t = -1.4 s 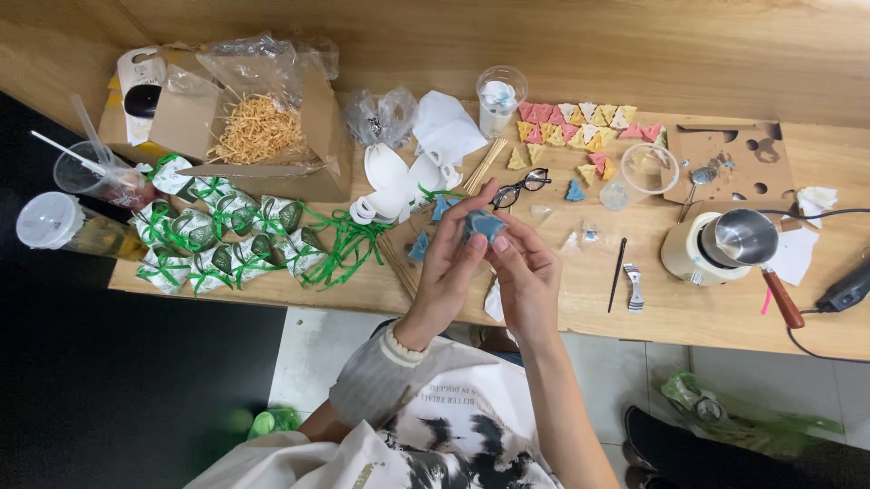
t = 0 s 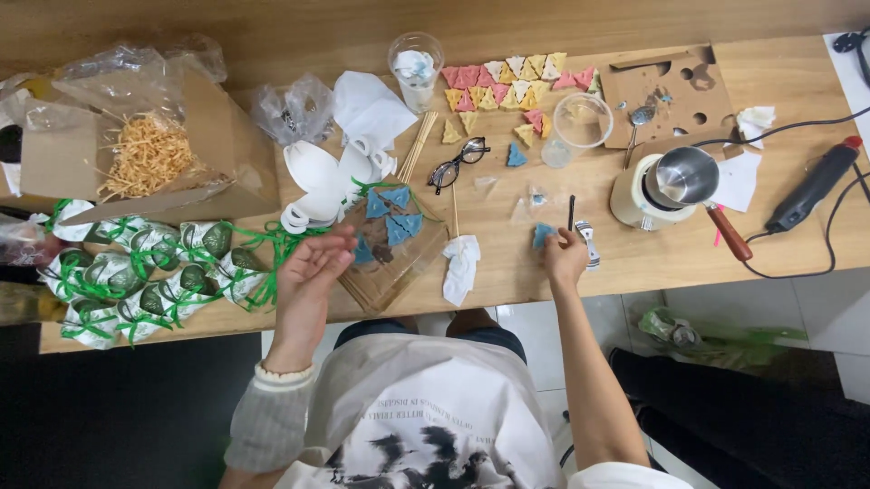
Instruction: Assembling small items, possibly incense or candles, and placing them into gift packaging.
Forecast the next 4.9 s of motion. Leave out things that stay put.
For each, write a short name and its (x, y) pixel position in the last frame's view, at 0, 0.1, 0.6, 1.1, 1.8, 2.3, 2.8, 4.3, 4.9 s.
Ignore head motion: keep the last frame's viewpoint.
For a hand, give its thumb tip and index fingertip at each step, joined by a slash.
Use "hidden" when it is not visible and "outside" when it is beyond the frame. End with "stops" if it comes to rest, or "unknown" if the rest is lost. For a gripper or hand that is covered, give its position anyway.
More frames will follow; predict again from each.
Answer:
blue triangular wax piece: (515, 156) (515, 156) (512, 156) (516, 161) (392, 268) (387, 273) stops
small printed plastic bag: hidden hidden hidden hidden hidden (341, 147) (366, 203) (310, 236) (324, 238)
left hand: (344, 255)/(342, 244) (343, 253)/(342, 240) (332, 239)/(339, 232) (290, 244)/(298, 237) (336, 150)/(341, 151) (349, 131)/(349, 145) (322, 217)/(312, 223) (314, 239)/(310, 216) (323, 252)/(320, 240)
right hand: (551, 235)/(561, 230) (556, 224)/(566, 218) (503, 170)/(523, 153) (508, 169)/(533, 153) (393, 283)/(397, 257) (402, 273)/(406, 254) (394, 229)/(404, 204) (355, 249)/(345, 229) (361, 248)/(361, 225)

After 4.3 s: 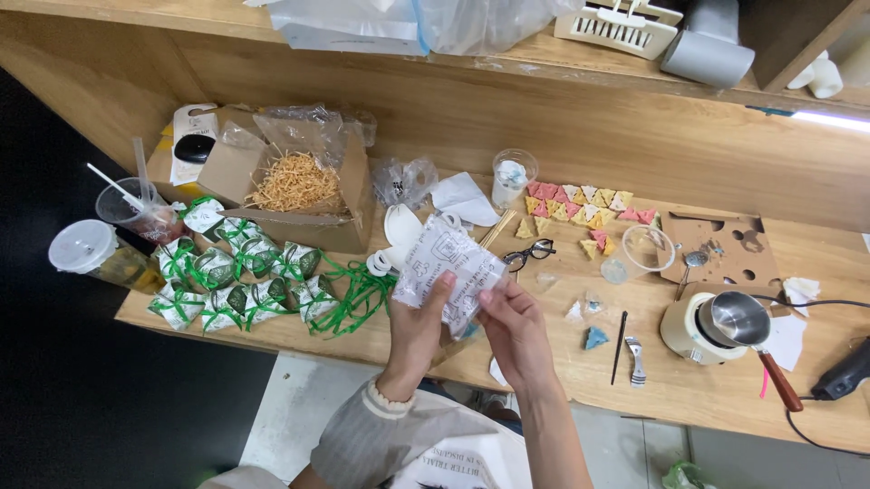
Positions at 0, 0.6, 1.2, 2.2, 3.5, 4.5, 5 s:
blue triangular wax piece: (468, 330) (468, 330) (468, 330) (468, 330) (486, 326) (490, 314) (494, 334)
small printed plastic bag: (449, 273) (457, 279) (464, 318) (465, 311) (464, 313) (483, 306) (494, 316)
left hand: (450, 277)/(447, 259) (455, 288)/(453, 279) (466, 367)/(461, 258) (472, 333)/(464, 263) (464, 338)/(458, 265) (504, 328)/(476, 258) (513, 345)/(478, 261)
right hand: (486, 292)/(479, 275) (485, 293)/(488, 276) (472, 304)/(463, 288) (565, 446)/(584, 420) (476, 343)/(490, 318) (495, 321)/(498, 299) (495, 327)/(483, 325)

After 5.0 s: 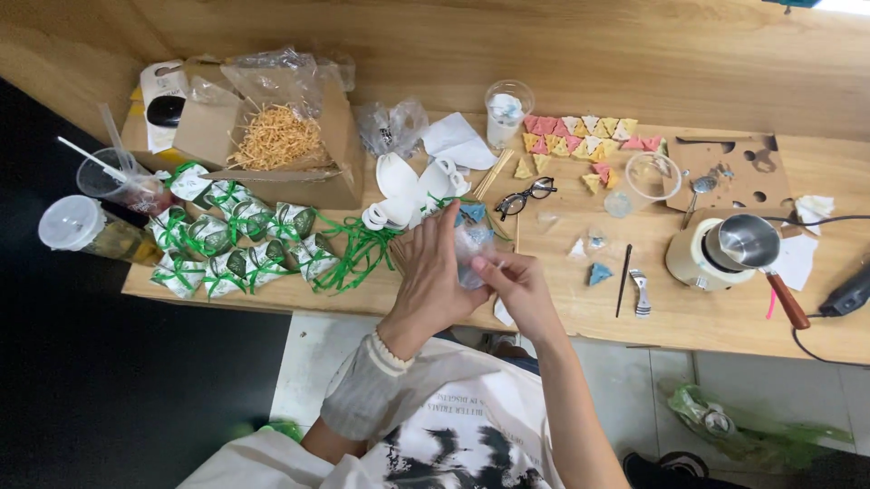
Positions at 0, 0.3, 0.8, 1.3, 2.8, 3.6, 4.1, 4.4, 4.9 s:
blue triangular wax piece: (473, 273) (472, 278) (469, 273) (470, 277) (477, 272) (484, 262) (474, 273) (503, 278) (482, 272)
small printed plastic bag: (473, 255) (473, 268) (471, 256) (472, 259) (491, 257) (487, 253) (481, 263) (500, 271) (478, 263)
left hand: (493, 283)/(449, 198) (460, 250)/(464, 254) (449, 238)/(445, 243) (457, 247)/(449, 209) (464, 243)/(478, 239) (463, 249)/(480, 238) (452, 243)/(478, 240) (492, 279)/(477, 222) (479, 265)/(486, 247)
right hand: (477, 267)/(465, 266) (496, 262)/(499, 257) (514, 248)/(534, 211) (502, 256)/(504, 234) (517, 244)/(509, 255) (516, 249)/(502, 243) (489, 284)/(491, 256) (527, 243)/(518, 256) (500, 239)/(493, 241)

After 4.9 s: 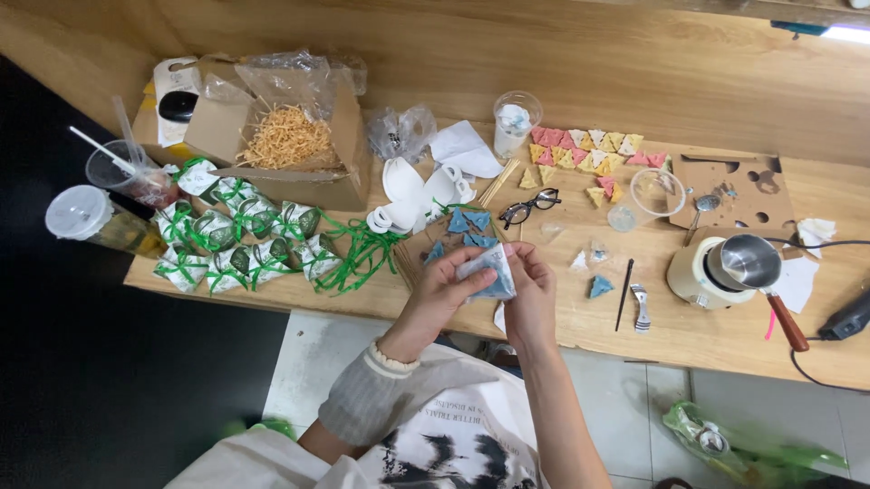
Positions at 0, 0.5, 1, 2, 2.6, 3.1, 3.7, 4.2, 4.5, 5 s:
blue triangular wax piece: (493, 283) (480, 252) (522, 258) (517, 261) (514, 262) (534, 259) (527, 267) (540, 270) (562, 259) (502, 254)
small printed plastic bag: (488, 273) (469, 246) (518, 253) (515, 259) (511, 260) (531, 254) (524, 262) (535, 266) (560, 259) (502, 254)
green and white petal gift box: (417, 197) (417, 197) (417, 197) (415, 188) (423, 140) (454, 200) (499, 232) (505, 266) (490, 254) (497, 250)
green ribbon: (455, 206) (455, 206) (455, 206) (419, 180) (502, 181) (486, 197) (461, 168) stops
left hand: (490, 275)/(497, 258) (469, 251)/(451, 223) (409, 222)/(410, 209) (384, 187)/(384, 177) (401, 93)/(417, 98) (436, 188)/(444, 185) (506, 322)/(514, 297) (466, 268)/(474, 239) (466, 243)/(470, 234) (487, 251)/(480, 235)
right hand: (511, 251)/(503, 252) (481, 261)/(478, 239) (521, 255)/(518, 245) (518, 256)/(519, 247) (515, 261)/(514, 250) (550, 253)/(527, 237) (546, 262)/(537, 256) (552, 262)/(540, 254) (558, 262)/(562, 256) (536, 248)/(548, 232)

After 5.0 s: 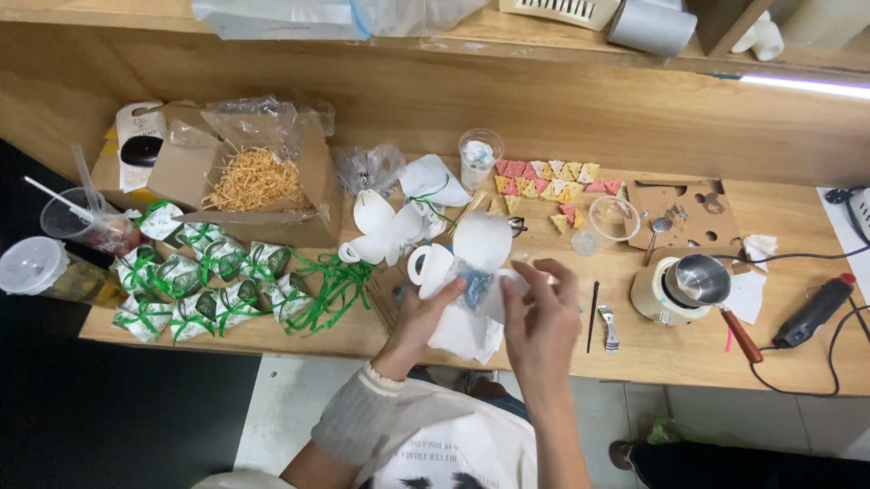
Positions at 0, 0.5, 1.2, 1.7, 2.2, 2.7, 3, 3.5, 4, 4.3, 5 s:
blue triangular wax piece: (476, 285) (474, 290) hidden hidden hidden (496, 304) hidden hidden hidden hidden hidden
blue triangular wax piece: (410, 291) (410, 291) (410, 291) (410, 291) (410, 291) (410, 291) (410, 291) (410, 291) (420, 285) (529, 286) (517, 291)
small printed plastic bag: (476, 285) (474, 290) hidden hidden hidden (490, 301) (478, 324) hidden hidden hidden hidden
green and white petal gift box: (470, 283) (471, 293) (473, 285) (475, 302) (488, 306) (487, 303) (477, 321) (344, 334) (378, 320) (414, 300) (402, 296)
left hand: (461, 282)/(454, 266) (466, 288)/(452, 262) (460, 285)/(466, 279) (472, 297)/(474, 284) (485, 305)/(494, 294) (439, 293)/(444, 272) (445, 320)/(444, 283) (349, 340)/(339, 285) (381, 323)/(367, 280) (422, 306)/(409, 259) (224, 197)/(217, 182)
right hand: (507, 279)/(518, 264) (506, 290)/(474, 277) (488, 290)/(485, 276) (519, 296)/(500, 269) (508, 306)/(501, 292) (541, 293)/(541, 287) (521, 287)/(519, 282) (427, 293)/(434, 274) (429, 306)/(409, 282) (523, 294)/(541, 274) (490, 255)/(501, 252)

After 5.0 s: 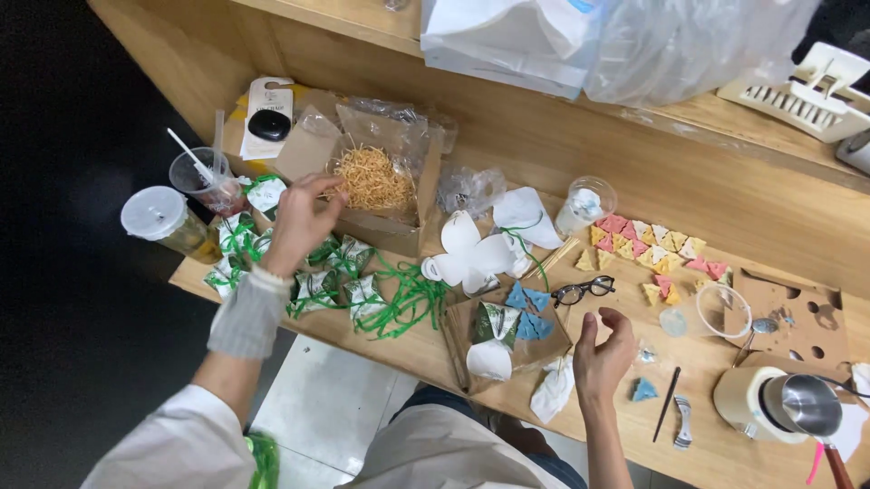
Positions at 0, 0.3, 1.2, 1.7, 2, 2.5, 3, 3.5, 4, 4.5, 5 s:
green and white petal gift box: (493, 336) (493, 336) (493, 336) (493, 336) (493, 336) (493, 336) (493, 336) (493, 336) (493, 336) (490, 329) (522, 338)
handful of shredded paper: hidden hidden (356, 153) (410, 142) (471, 122) (435, 180) (470, 277) (543, 340) (585, 355) (609, 370) (617, 337)
left hand: (346, 196)/(342, 180) (356, 167)/(348, 158) (337, 156)/(342, 139) (323, 166)/(329, 160) (322, 160)/(328, 158) (367, 193)/(411, 189) (460, 254)/(490, 253) (535, 296)/(545, 319) (586, 365)/(569, 293) (472, 345)/(473, 285) (529, 351)/(524, 305)
right hand: (592, 314)/(604, 313) (513, 286)/(531, 269) (366, 163)/(364, 127) (423, 134)/(417, 124) (492, 110)/(482, 101) (463, 116)/(446, 153) (467, 281)/(473, 244) (598, 345)/(561, 303) (630, 322)/(600, 354) (658, 336)/(643, 369) (618, 353)/(625, 312)

